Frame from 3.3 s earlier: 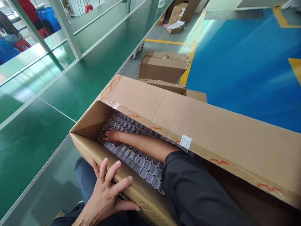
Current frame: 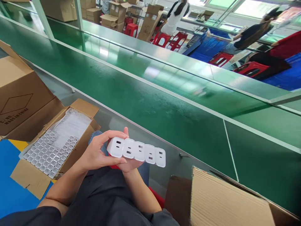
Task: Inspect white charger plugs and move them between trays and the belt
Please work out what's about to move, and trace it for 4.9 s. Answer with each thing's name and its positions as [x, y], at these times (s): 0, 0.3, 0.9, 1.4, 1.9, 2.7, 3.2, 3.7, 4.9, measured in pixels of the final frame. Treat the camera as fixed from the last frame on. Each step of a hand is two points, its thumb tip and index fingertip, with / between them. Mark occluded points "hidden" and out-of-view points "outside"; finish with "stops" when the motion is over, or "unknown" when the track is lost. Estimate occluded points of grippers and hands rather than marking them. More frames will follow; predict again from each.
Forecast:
row of five white charger shells: [138, 151] [141, 157] [144, 163] [142, 166] [136, 165] [131, 152] [97, 145] [82, 142] [67, 141]
left hand: [125, 162]/[125, 138] [125, 165]/[126, 143] [128, 169]/[131, 147] [136, 171]/[144, 155] [137, 176]/[142, 158] [131, 160]/[135, 144] [93, 151]/[92, 139] [72, 169]/[70, 169] [68, 141]/[67, 139]
right hand: [142, 140]/[125, 129] [148, 146]/[126, 131] [151, 152]/[127, 133] [141, 150]/[128, 136] [133, 145]/[120, 135] [137, 148]/[122, 140] [102, 142]/[95, 137] [82, 144]/[83, 134] [65, 141]/[67, 138]

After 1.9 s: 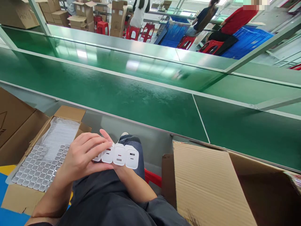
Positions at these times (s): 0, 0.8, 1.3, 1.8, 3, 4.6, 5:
cardboard box flap: [208, 187] [208, 187] [208, 187] [208, 187] [208, 187] [208, 187] outside
row of five white charger shells: [112, 154] [105, 144] [77, 146] [71, 150] [58, 153] hidden hidden
left hand: [112, 163]/[111, 145] [107, 151]/[106, 135] [73, 153]/[70, 142] [67, 180]/[66, 179] [59, 152]/[57, 150] [147, 149]/[151, 142] outside
right hand: [108, 137]/[98, 131] [110, 138]/[98, 135] [81, 142]/[75, 140] [72, 151]/[71, 141] [55, 153]/[57, 150] outside outside

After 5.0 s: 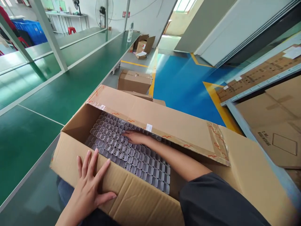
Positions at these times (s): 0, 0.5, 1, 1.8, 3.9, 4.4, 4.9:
cardboard box flap: [115, 185] [112, 171] [106, 172] outside stops
left hand: [110, 188]/[107, 163] [111, 178]/[108, 159] [112, 180]/[108, 159] [59, 215]/outside unknown
right hand: [130, 140]/[122, 138] [108, 139]/[96, 135] [102, 139]/[92, 139] [34, 165]/[26, 132] unknown

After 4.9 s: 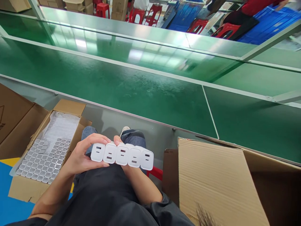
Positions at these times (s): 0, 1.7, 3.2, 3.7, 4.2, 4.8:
row of five white charger shells: [122, 155] [118, 157] [126, 138] [117, 140] [86, 138] [49, 148]
left hand: [107, 164]/[106, 144] [105, 154]/[107, 138] [115, 141]/[112, 126] [103, 148]/[100, 131] [76, 156]/[73, 152] [59, 176]/[54, 174]
right hand: [124, 145]/[115, 145] [118, 159]/[114, 144] [133, 133]/[120, 126] [126, 132]/[111, 129] [84, 139]/[85, 133] [48, 149]/[51, 140]

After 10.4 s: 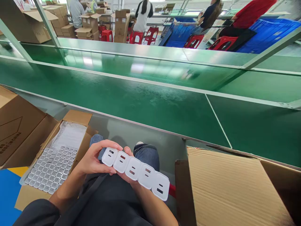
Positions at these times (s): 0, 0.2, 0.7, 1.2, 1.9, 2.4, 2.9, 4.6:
row of five white charger shells: [135, 171] [134, 170] [132, 166] [130, 161] [128, 161] [127, 158] [113, 149] [56, 154]
left hand: [115, 175]/[117, 148] [115, 174]/[116, 148] [117, 158]/[120, 145] [121, 156]/[123, 144] [128, 161]/[129, 148] [127, 156]/[130, 149] [122, 184]/[124, 182] unknown
right hand: [133, 162]/[118, 151] [132, 157]/[122, 153] [142, 163]/[121, 149] [135, 161]/[122, 147] [125, 155]/[121, 147] [123, 151]/[118, 145] [110, 148]/[110, 142] [54, 155]/[56, 150]

